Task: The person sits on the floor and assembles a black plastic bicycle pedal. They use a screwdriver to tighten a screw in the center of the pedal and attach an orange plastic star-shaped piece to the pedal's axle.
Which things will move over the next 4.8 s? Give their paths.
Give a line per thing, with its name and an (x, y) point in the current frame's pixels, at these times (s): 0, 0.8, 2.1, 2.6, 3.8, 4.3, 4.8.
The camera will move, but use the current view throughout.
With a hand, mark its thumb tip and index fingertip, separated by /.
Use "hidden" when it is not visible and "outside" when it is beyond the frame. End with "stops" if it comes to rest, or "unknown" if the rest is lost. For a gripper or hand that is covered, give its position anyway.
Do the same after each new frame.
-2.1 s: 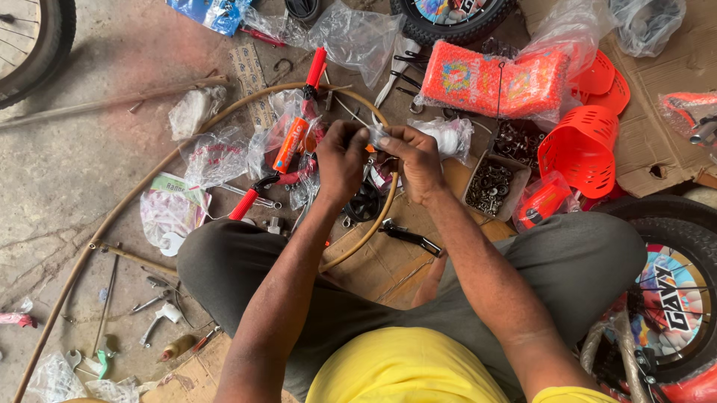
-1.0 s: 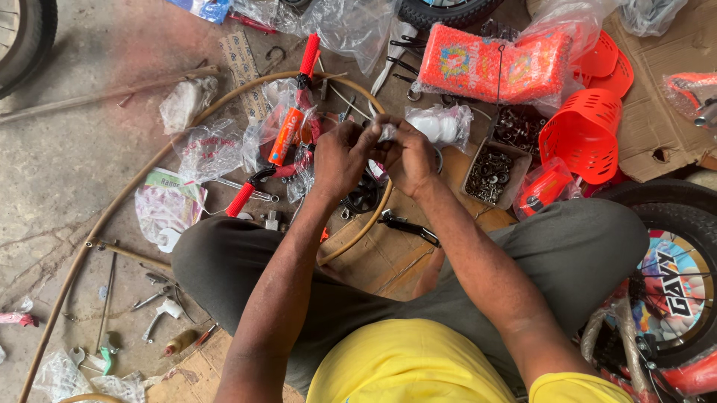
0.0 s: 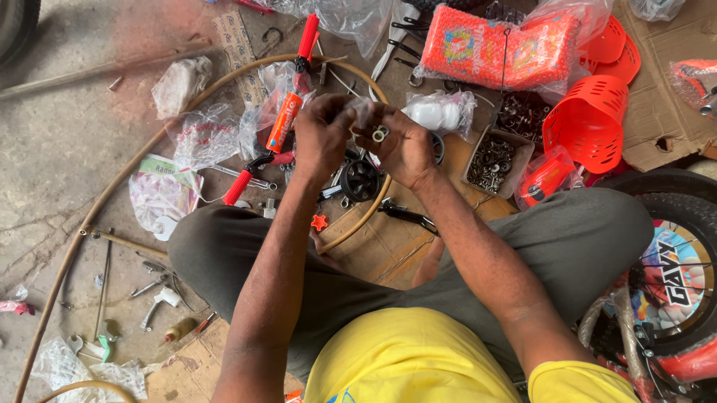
black plastic spoked wheel with bracket: (360, 180) (360, 180) (360, 174) (373, 182) (395, 129) (395, 137) (400, 138)
small clear plastic packet: (360, 111) (346, 130) hidden hidden hidden hidden hidden
small metal nuts and washers: (379, 133) hidden hidden (430, 203) hidden hidden hidden
left hand: (352, 111)/(352, 103) (365, 159)/(368, 141) (365, 188)/(344, 172) (372, 196)/(352, 190) (388, 149)/(382, 144) (388, 160)/(387, 153) (389, 148)/(389, 151)
right hand: (392, 113)/(372, 109) (411, 185)/(404, 181) (370, 195)/(369, 169) (428, 206)/(434, 197) (419, 151)/(417, 141) (409, 147)/(413, 140) (436, 193)/(435, 190)

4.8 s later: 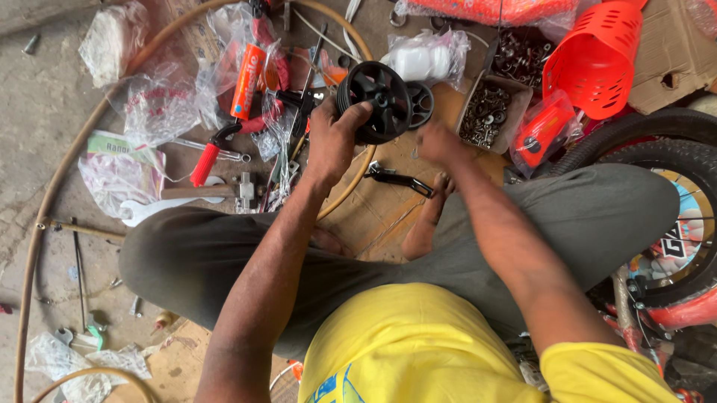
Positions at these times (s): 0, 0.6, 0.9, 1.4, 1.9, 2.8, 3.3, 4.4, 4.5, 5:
black plastic spoked wheel with bracket: (374, 102) (384, 114) (384, 111) (377, 115) (383, 127) (382, 130) (379, 132) (359, 115) (355, 114) (357, 99)
left hand: (365, 106)/(365, 109) (358, 108)/(367, 88) (373, 119)/(354, 81) (362, 111)/(357, 88) (357, 109)/(367, 87) (342, 89)/(371, 103) (342, 88)/(369, 116) (356, 127)/(335, 79) (352, 125)/(332, 83) (358, 112)/(319, 71)
right hand: (422, 145)/(420, 141) (408, 148)/(407, 133) (429, 116)/(416, 99) (405, 112)/(401, 105) (402, 120)/(401, 110) (396, 127)/(389, 120) (393, 125)/(383, 122) (377, 79)/(373, 77) (376, 79)/(370, 77) (391, 77)/(384, 78)

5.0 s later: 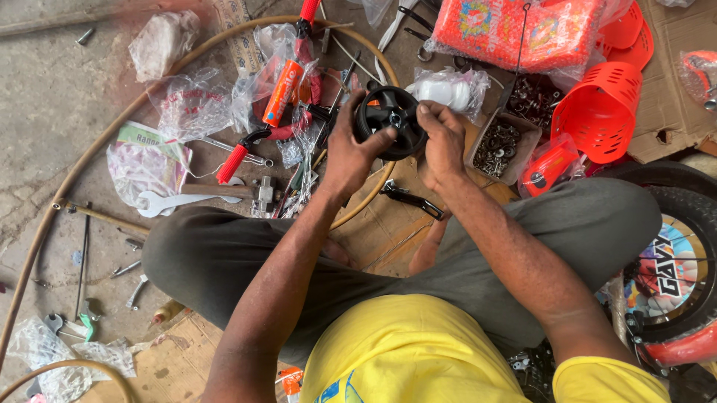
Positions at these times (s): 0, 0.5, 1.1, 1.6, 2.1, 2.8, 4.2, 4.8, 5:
black plastic spoked wheel with bracket: (391, 122) (366, 119) (415, 143) (420, 161) (387, 208) (387, 207) (387, 213) (375, 214) (371, 217)
green-handled screwdriver: hidden hidden hidden (478, 196) (474, 251) (449, 260) (452, 264) (433, 254) (433, 254)
left hand: (392, 134)/(360, 92) (371, 132)/(345, 93) (412, 160)/(401, 101) (410, 177)/(414, 119) (377, 222)/(383, 166) (381, 225)/(381, 163) (382, 233)/(385, 169) (373, 236)/(380, 173) (370, 235)/(376, 174)
right hand: (425, 106)/(417, 106) (428, 109)/(416, 113) (450, 156)/(454, 162) (464, 147)/(474, 129) (462, 287)/(458, 252) (478, 293)/(461, 266) (485, 286)/(463, 268) (461, 284)/(447, 256) (465, 277)/(446, 251)

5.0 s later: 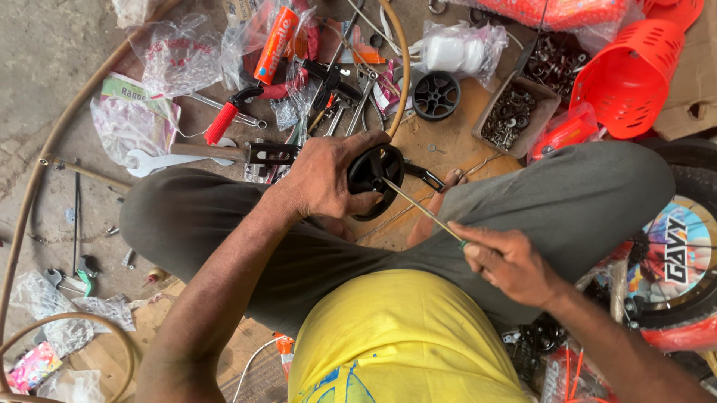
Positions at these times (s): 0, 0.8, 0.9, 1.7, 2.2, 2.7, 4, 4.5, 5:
black plastic spoked wheel with bracket: (374, 180) (366, 151) (358, 151) (372, 159) (366, 151) (371, 155) (374, 172) stops
green-handled screwdriver: (439, 223) (447, 221) (437, 225) (451, 215) (461, 206) (442, 203) (469, 189) (460, 200) (461, 197)
left hand: (372, 199)/(382, 132) (360, 125)/(356, 106) (356, 117)/(347, 112) (360, 136)/(360, 118) (357, 118)/(336, 117) (357, 113)/(348, 117) (372, 129)/(366, 143) (373, 127)/(361, 138) (377, 130)/(357, 139)
right hand: (471, 247)/(453, 218) (483, 252)/(464, 227) (472, 250)/(453, 229) (478, 249)/(468, 219) (484, 243)/(481, 211) (472, 232)/(461, 208) (509, 221)/(494, 198) (501, 228)/(483, 204) (499, 218)/(474, 196)

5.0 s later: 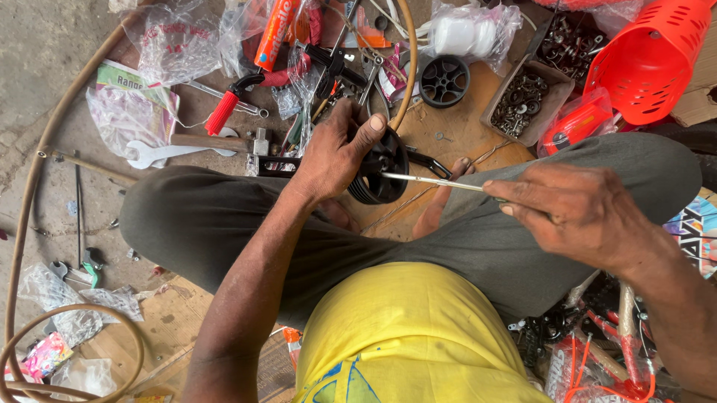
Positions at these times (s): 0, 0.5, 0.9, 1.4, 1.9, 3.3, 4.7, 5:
black plastic spoked wheel with bracket: (378, 165) (371, 138) (379, 116) (438, 148) (457, 141) (442, 133) (447, 134) (457, 135)
green-handled screwdriver: (470, 188) (469, 175) (501, 163) (558, 190) (543, 100) (479, 100) (544, 168) (567, 160)
left hand: (383, 120)/(362, 128) (360, 111)/(346, 93) (364, 111)/(346, 80) (415, 118)/(423, 97) (429, 93)/(437, 93) (453, 179)/(432, 78) (441, 172)/(463, 79) (450, 171)/(473, 79)
right hand: (510, 210)/(484, 187) (510, 205)/(495, 179) (529, 199)/(531, 164) (594, 233)/(607, 192) (502, 170)/(534, 130) (463, 155)/(489, 134) (581, 215)/(577, 172) (605, 208)/(602, 167)

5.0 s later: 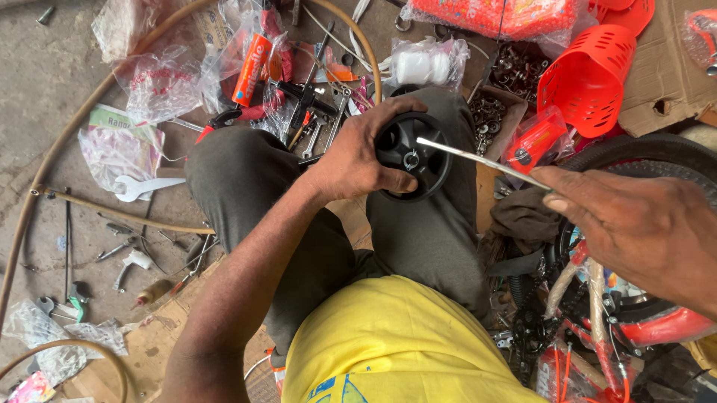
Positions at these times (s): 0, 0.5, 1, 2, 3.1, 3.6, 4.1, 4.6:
black plastic spoked wheel with bracket: (412, 156) (414, 154) (415, 154) (417, 152) (423, 161) stops
green-handled screwdriver: (510, 171) (515, 173) (512, 169) (501, 152) (488, 164) (484, 163) (471, 165) (474, 164)
left hand: (409, 187)/(421, 107) (413, 188)/(425, 105) (414, 189)/(427, 104) (417, 184)/(437, 107) (430, 191)/(438, 153) (430, 197)/(445, 155) stops
right hand: (547, 211)/(540, 175) (559, 209)/(546, 175) (554, 204)/(540, 170) (598, 195)/(541, 152) (570, 171)/(519, 142) (581, 163)/(537, 123) (554, 169)/(551, 130) (556, 166)/(536, 118)

